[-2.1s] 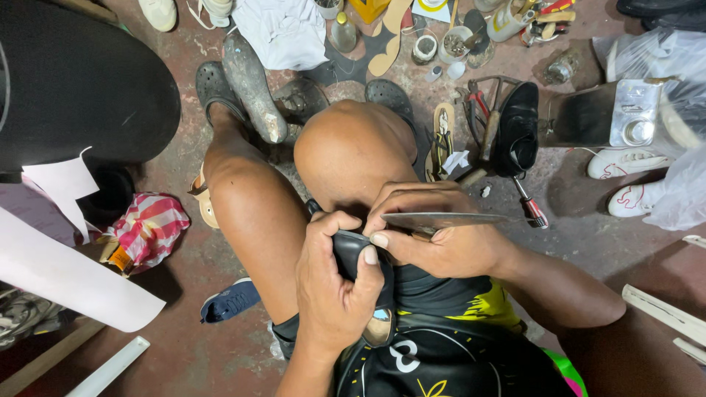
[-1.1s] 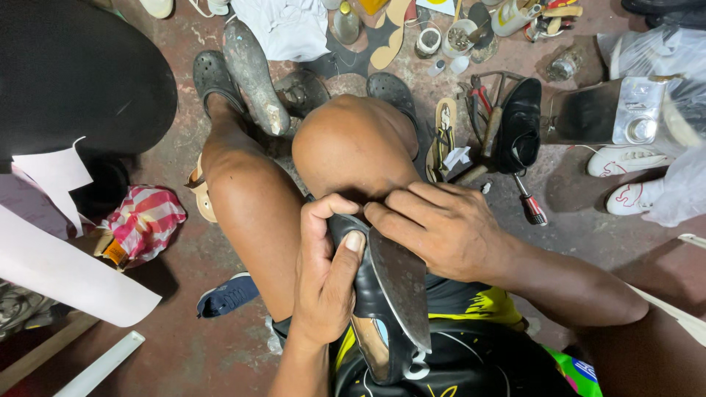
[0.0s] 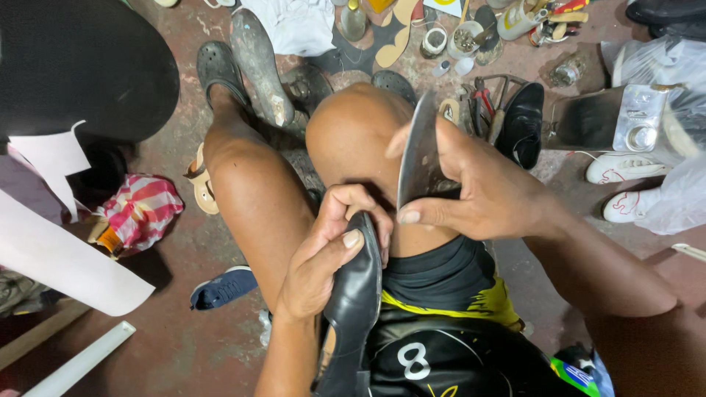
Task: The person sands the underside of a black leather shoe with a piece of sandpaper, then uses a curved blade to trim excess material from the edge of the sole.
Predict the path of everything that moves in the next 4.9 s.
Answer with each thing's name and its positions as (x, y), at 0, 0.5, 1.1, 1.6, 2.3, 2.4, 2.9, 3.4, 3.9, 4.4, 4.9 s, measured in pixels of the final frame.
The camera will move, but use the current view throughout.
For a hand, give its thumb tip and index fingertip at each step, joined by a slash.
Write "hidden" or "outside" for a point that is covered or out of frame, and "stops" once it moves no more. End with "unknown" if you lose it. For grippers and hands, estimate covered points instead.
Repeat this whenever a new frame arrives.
black leather shoe: (353, 300) (360, 310) (363, 308) (366, 309) (368, 310) (368, 309) stops
curved metal blade: (419, 154) (400, 196) (399, 203) (398, 207) (401, 214) (402, 215) (404, 219) stops
left hand: (357, 237)/(369, 204) (379, 251)/(384, 214) (381, 252)/(383, 211) (387, 255)/(386, 212) (392, 256)/(393, 215) (393, 257)/(393, 215) (392, 259)/(394, 217) (390, 253)/(391, 214) (387, 251)/(390, 214) (378, 253)/(391, 210) (381, 249)/(386, 214)
right hand: (401, 215)/(394, 156) (402, 253)/(402, 175) (408, 257)/(401, 182) (412, 258)/(400, 175) (417, 258)/(420, 208) (416, 259)/(424, 210) (421, 256)/(418, 220) (415, 254)/(420, 213) (413, 253)/(408, 214) (411, 257)/(408, 213) (416, 255)/(415, 214)

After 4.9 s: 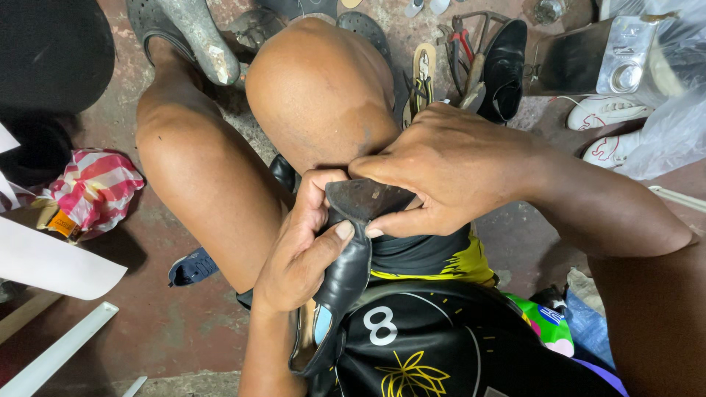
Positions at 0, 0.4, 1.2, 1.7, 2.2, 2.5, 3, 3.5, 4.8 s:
black leather shoe: (333, 291) (332, 292) (307, 292) (292, 236) (288, 202) (308, 194) (314, 231) (296, 261) (307, 257)
curved metal blade: (365, 198) (367, 204) (440, 89) (439, 68) (435, 60) stops
red sandpaper on a cream pad: hidden hidden hidden (411, 160) (411, 160) (416, 144) (428, 106) (333, 193) (265, 175)
left hand: (348, 229)/(352, 189) (344, 231)/(347, 192) (303, 225)/(323, 191) (250, 190)/(276, 176) (239, 168)/(264, 145) (272, 135)/(286, 120) (286, 196)/(284, 160) (276, 229)/(274, 185) (290, 221)/(286, 185)
right hand: (384, 234)/(383, 188) (380, 233)/(393, 191) (439, 80)/(435, 102) (428, 97)/(449, 67) (405, 127)/(412, 116) (395, 149)/(397, 140) (428, 109)/(429, 97) (335, 186)/(325, 167) (284, 173)/(277, 141)

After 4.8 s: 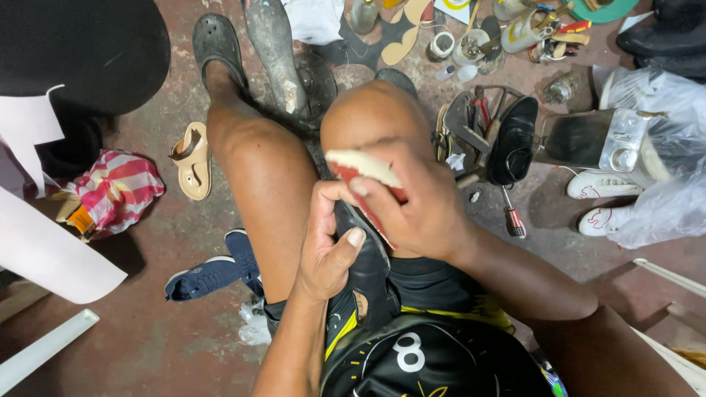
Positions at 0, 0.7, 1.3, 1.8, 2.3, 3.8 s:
red sandpaper on a cream pad: (367, 185) (361, 199) (368, 186) (365, 198) (372, 198) (333, 181)
left hand: (363, 233)/(357, 201) (348, 229)/(343, 199) (350, 228)/(345, 197) (352, 231)/(348, 193) (360, 227)/(354, 191) (343, 228)/(340, 182)
right hand: (365, 189)/(368, 159) (358, 215)/(354, 182) (360, 204)/(359, 161) (361, 213)/(359, 186) (367, 214)/(364, 176) (341, 198)/(342, 183)

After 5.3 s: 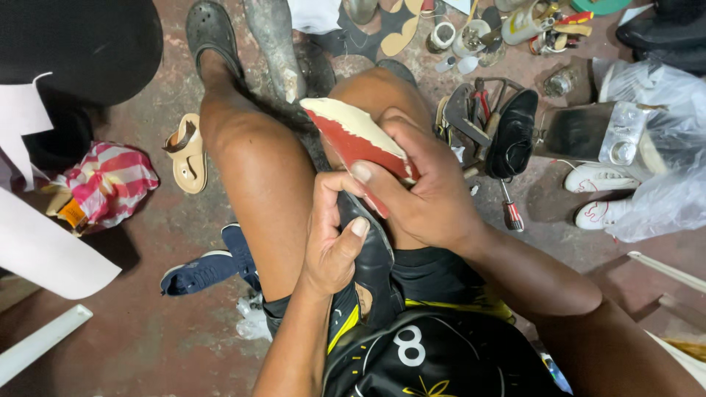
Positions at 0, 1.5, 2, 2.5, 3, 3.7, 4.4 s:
black leather shoe: (375, 268) (376, 269) (378, 267) (373, 266) (364, 265) (373, 280) (383, 283)
red sandpaper on a cream pad: (357, 143) (367, 180) (352, 165) (371, 184) (374, 197) (354, 177) (372, 185)
left hand: (366, 221)/(362, 192) (369, 225)/(367, 180) (371, 224)/(366, 182) (363, 223)/(359, 188) (348, 217)/(345, 179) (354, 223)/(359, 175) (363, 218)/(368, 175)
right hand: (362, 172)/(372, 158) (366, 193)/(366, 175) (363, 190)/(365, 170) (370, 200)/(371, 181) (373, 200)/(372, 175) (361, 199)/(361, 179) (371, 197)/(376, 177)

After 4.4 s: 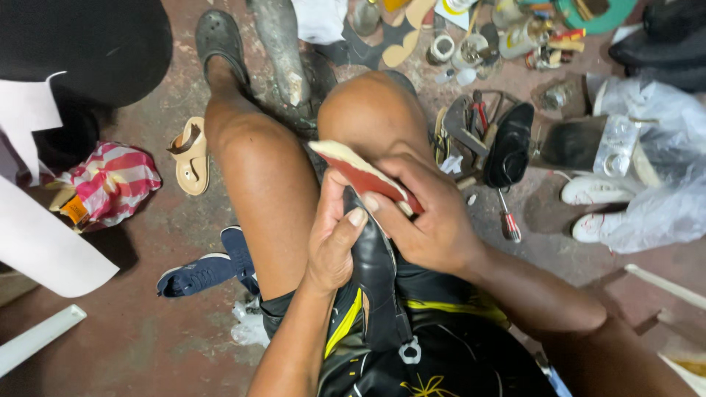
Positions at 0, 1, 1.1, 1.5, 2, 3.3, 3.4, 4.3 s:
black leather shoe: (378, 276) (374, 272) (377, 274) (375, 272) (381, 278) (336, 293) (344, 281) (344, 264)
red sandpaper on a cream pad: (366, 179) (361, 172) (362, 176) (338, 155) (358, 165) hidden hidden hidden
left hand: (358, 212)/(363, 172) (358, 210)/(358, 173) (362, 210)/(362, 173) (356, 213)/(356, 176) (366, 214)/(370, 176) (270, 264)/(299, 228) (267, 263)/(300, 231) (266, 249)/(316, 227)
right hand: (365, 191)/(370, 171) (360, 189)/(360, 166) (358, 185)/(355, 162) (352, 175)/(349, 148) (361, 185)/(361, 162) (399, 316)/(403, 223) (377, 345)/(373, 260) (371, 309)/(377, 238)

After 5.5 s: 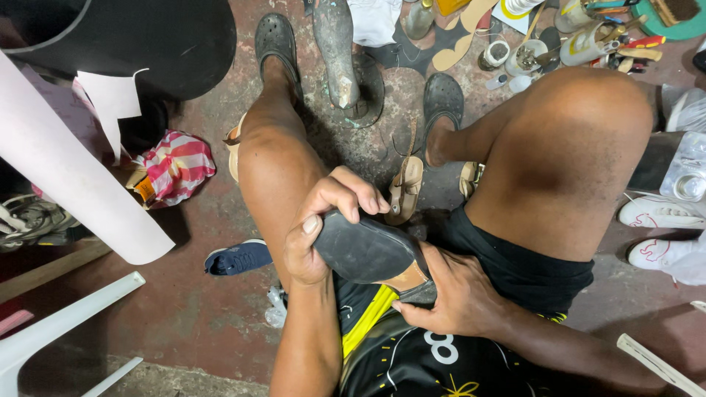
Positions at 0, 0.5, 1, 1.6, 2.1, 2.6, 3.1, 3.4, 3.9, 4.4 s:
black leather shoe: (373, 254) (379, 245) (382, 232) (391, 229) (400, 238) (428, 227) (436, 225) (438, 230) (444, 183) (374, 124)
left hand: (313, 221)/(354, 219) (311, 207)/(337, 202) (294, 200)/(322, 200) (339, 212)/(335, 185) (344, 246)/(323, 213) (351, 273)/(348, 233) (334, 289)/(355, 245) (399, 279)/(394, 235) (467, 256)/(425, 249) (431, 170)/(404, 191)
right hand: (401, 304)/(413, 242) (403, 300)/(416, 237) (404, 293)/(419, 229) (411, 267)/(435, 217) (439, 259)/(433, 221) (489, 220)/(460, 197) (465, 216)/(465, 176) (482, 190)/(457, 180) (508, 170)/(512, 121) (444, 245)/(447, 228)

